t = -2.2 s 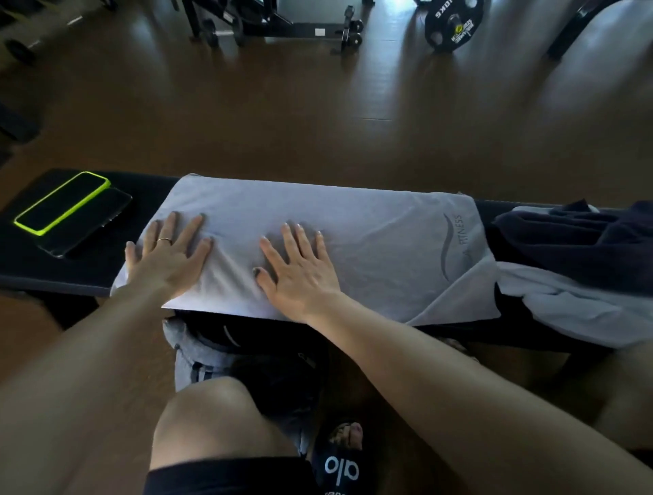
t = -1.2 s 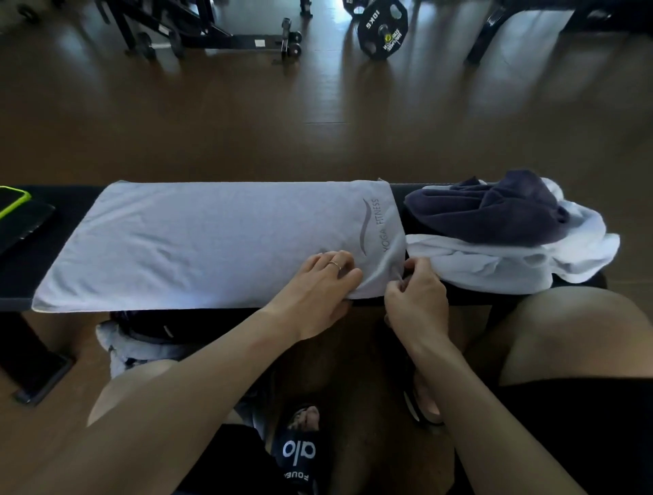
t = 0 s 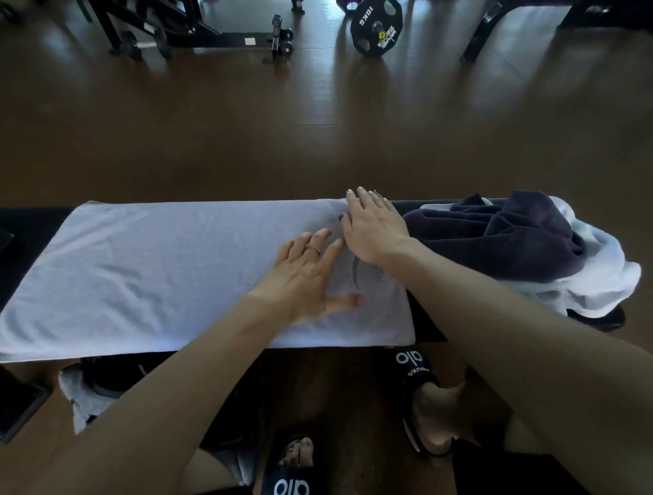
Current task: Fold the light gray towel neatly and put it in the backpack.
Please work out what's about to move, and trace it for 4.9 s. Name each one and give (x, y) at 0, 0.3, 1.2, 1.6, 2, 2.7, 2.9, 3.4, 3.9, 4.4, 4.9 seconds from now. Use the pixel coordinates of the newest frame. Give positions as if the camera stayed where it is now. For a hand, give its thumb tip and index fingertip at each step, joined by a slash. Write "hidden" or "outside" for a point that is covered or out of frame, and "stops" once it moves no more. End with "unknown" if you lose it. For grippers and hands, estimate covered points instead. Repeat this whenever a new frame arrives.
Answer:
light gray towel: (216, 272) (219, 275) (219, 272) (220, 272) (164, 273) (148, 278) (156, 285) (162, 287) (93, 239) (123, 194) (161, 177)
left hand: (361, 296)/(341, 234) (364, 291)/(343, 229) (420, 343)/(420, 287) (414, 335)/(416, 320) (240, 247)/(227, 267) outside (5, 348)/(3, 364) (6, 340)/(5, 355) outside outside outside
right hand: (344, 213)/(351, 192) (358, 197)/(371, 199) (379, 191)/(376, 182) (383, 190)/(370, 192) (329, 153)/(318, 143) (91, 184)/(81, 181) (106, 195)/(97, 197) (98, 207)/(91, 205) (109, 110)/(108, 104) (217, 44)/(229, 45) (281, 55)/(303, 45)

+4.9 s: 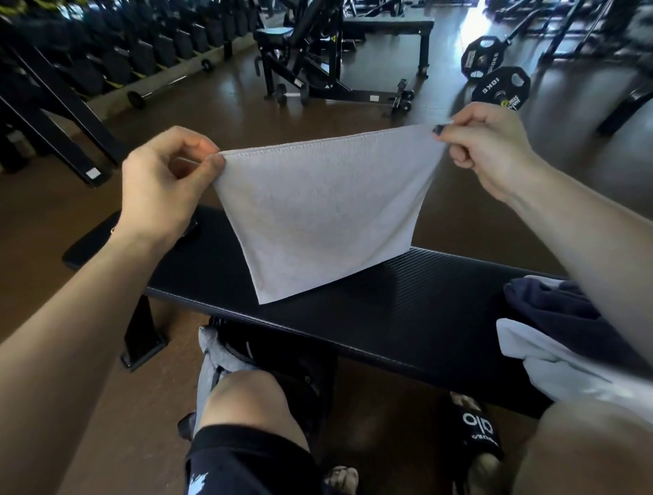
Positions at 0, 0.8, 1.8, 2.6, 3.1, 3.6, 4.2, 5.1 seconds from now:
light gray towel: (326, 207) (346, 210) (386, 272) (378, 295) (373, 295) (375, 300) (381, 304) (379, 290)
left hand: (218, 158)/(217, 152) (250, 152)/(259, 143) (296, 284)/(301, 285) (292, 315)/(289, 318) (357, 282)/(344, 251) (357, 256)/(342, 232) (364, 241)/(350, 219) (455, 352)/(448, 350)
right hand: (435, 136)/(456, 133) (466, 142)/(452, 143) (467, 320)/(455, 319) (449, 378)/(451, 368) (391, 297)/(413, 272) (412, 263)/(426, 247) (453, 243)/(458, 256) (463, 240)/(457, 235)

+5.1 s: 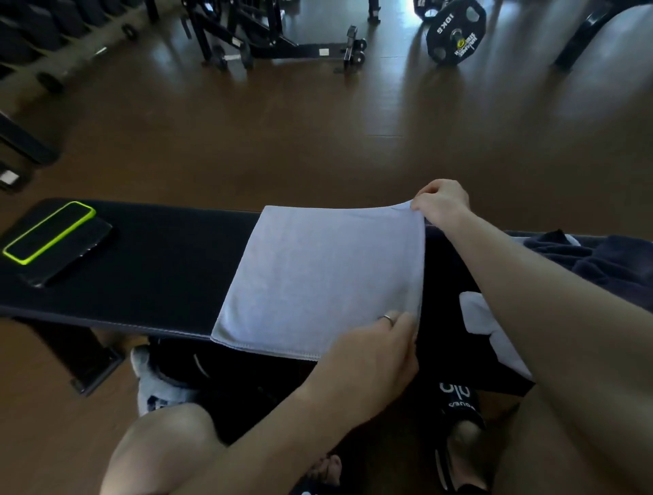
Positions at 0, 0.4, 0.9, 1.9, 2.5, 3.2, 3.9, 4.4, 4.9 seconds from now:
light gray towel: (329, 278) (289, 267) (282, 281) (274, 283) (274, 285) (270, 286) (264, 284) (262, 283) (275, 282)
left hand: (411, 345)/(403, 345) (288, 304)/(297, 293) (223, 328)/(226, 327) (210, 333)/(211, 326) (208, 339)/(210, 334) (203, 342)/(205, 338) (207, 337)/(200, 333) (209, 289)/(186, 288) (278, 223)/(273, 200)
right hand: (418, 206)/(412, 200) (344, 171)/(345, 159) (283, 194)/(276, 200) (272, 189)/(276, 198) (275, 196)/(278, 205) (269, 195)/(273, 199) (263, 190)/(269, 185) (324, 208)/(329, 188) (329, 212)/(322, 214)

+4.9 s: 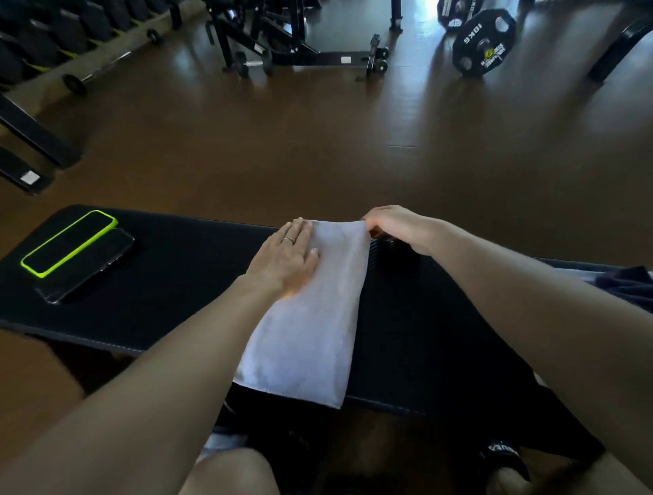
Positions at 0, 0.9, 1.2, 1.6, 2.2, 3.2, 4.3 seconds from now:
light gray towel: (311, 311) (312, 311) (309, 315) (309, 315) (309, 315) (317, 327) (327, 306)
left hand: (313, 243)/(307, 217) (312, 247)/(305, 219) (309, 247)/(304, 220) (310, 247)/(304, 221) (280, 327)/(285, 302) (274, 400)/(277, 375) (294, 312)/(282, 314)
right hand: (369, 234)/(359, 234) (363, 216)/(369, 215) (332, 284)/(341, 247) (319, 296)/(331, 257) (313, 427)/(307, 348) (355, 380)/(343, 364) (373, 316)/(390, 318)

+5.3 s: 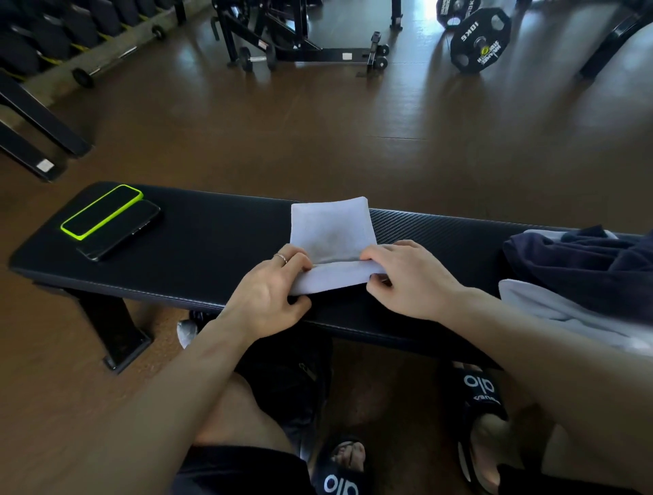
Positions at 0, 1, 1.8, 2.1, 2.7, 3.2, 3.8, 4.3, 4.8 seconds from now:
light gray towel: (333, 248) (328, 237) (333, 246) (329, 254) (328, 276) (328, 306) (266, 332) (197, 346) hidden
gray and black backpack: (281, 376) (281, 376) (281, 376) (281, 376) (281, 376) (281, 376) (281, 376) (255, 414) (247, 388)
left hand: (304, 298)/(310, 272) (294, 249)/(292, 227) (305, 260)/(303, 244) (297, 250)/(290, 239) (301, 268)/(298, 274) (301, 308)/(289, 304) (233, 326)/(240, 298) (183, 391)/(185, 389) (186, 388)/(213, 377)
right hand: (374, 273)/(367, 268) (366, 228)/(370, 230) (365, 251)/(358, 238) (365, 236)/(359, 235) (364, 251)/(358, 258) (358, 275)/(346, 274) (264, 338)/(282, 319) (210, 348)/(225, 339) (236, 389)/(244, 386)

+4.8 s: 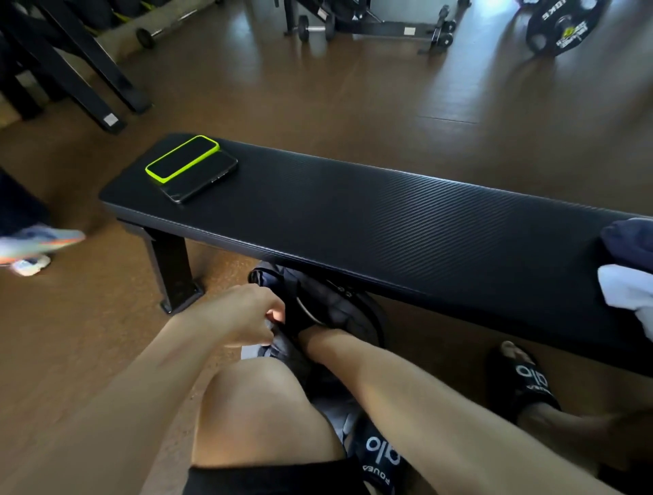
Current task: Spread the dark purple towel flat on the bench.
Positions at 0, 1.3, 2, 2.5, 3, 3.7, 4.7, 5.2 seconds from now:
dark purple towel: (631, 243) outside (518, 190) (497, 205) (471, 222) (468, 219) (445, 187) (425, 231)
gray and black backpack: (311, 342) (452, 315) stops
left hand: (265, 329)/(287, 324) outside (514, 147)/(516, 129) (496, 170)/(478, 149) (514, 160)/(484, 173) (455, 163)/(440, 178) (355, 198)/(343, 194) (313, 253)/(303, 251)
right hand: (298, 341)/(302, 341) outside (552, 196)/(560, 166) (561, 184)/(555, 167) (503, 208)/(515, 189) (537, 177)/(524, 192) (561, 228)/(547, 230) (527, 317)/(533, 312)

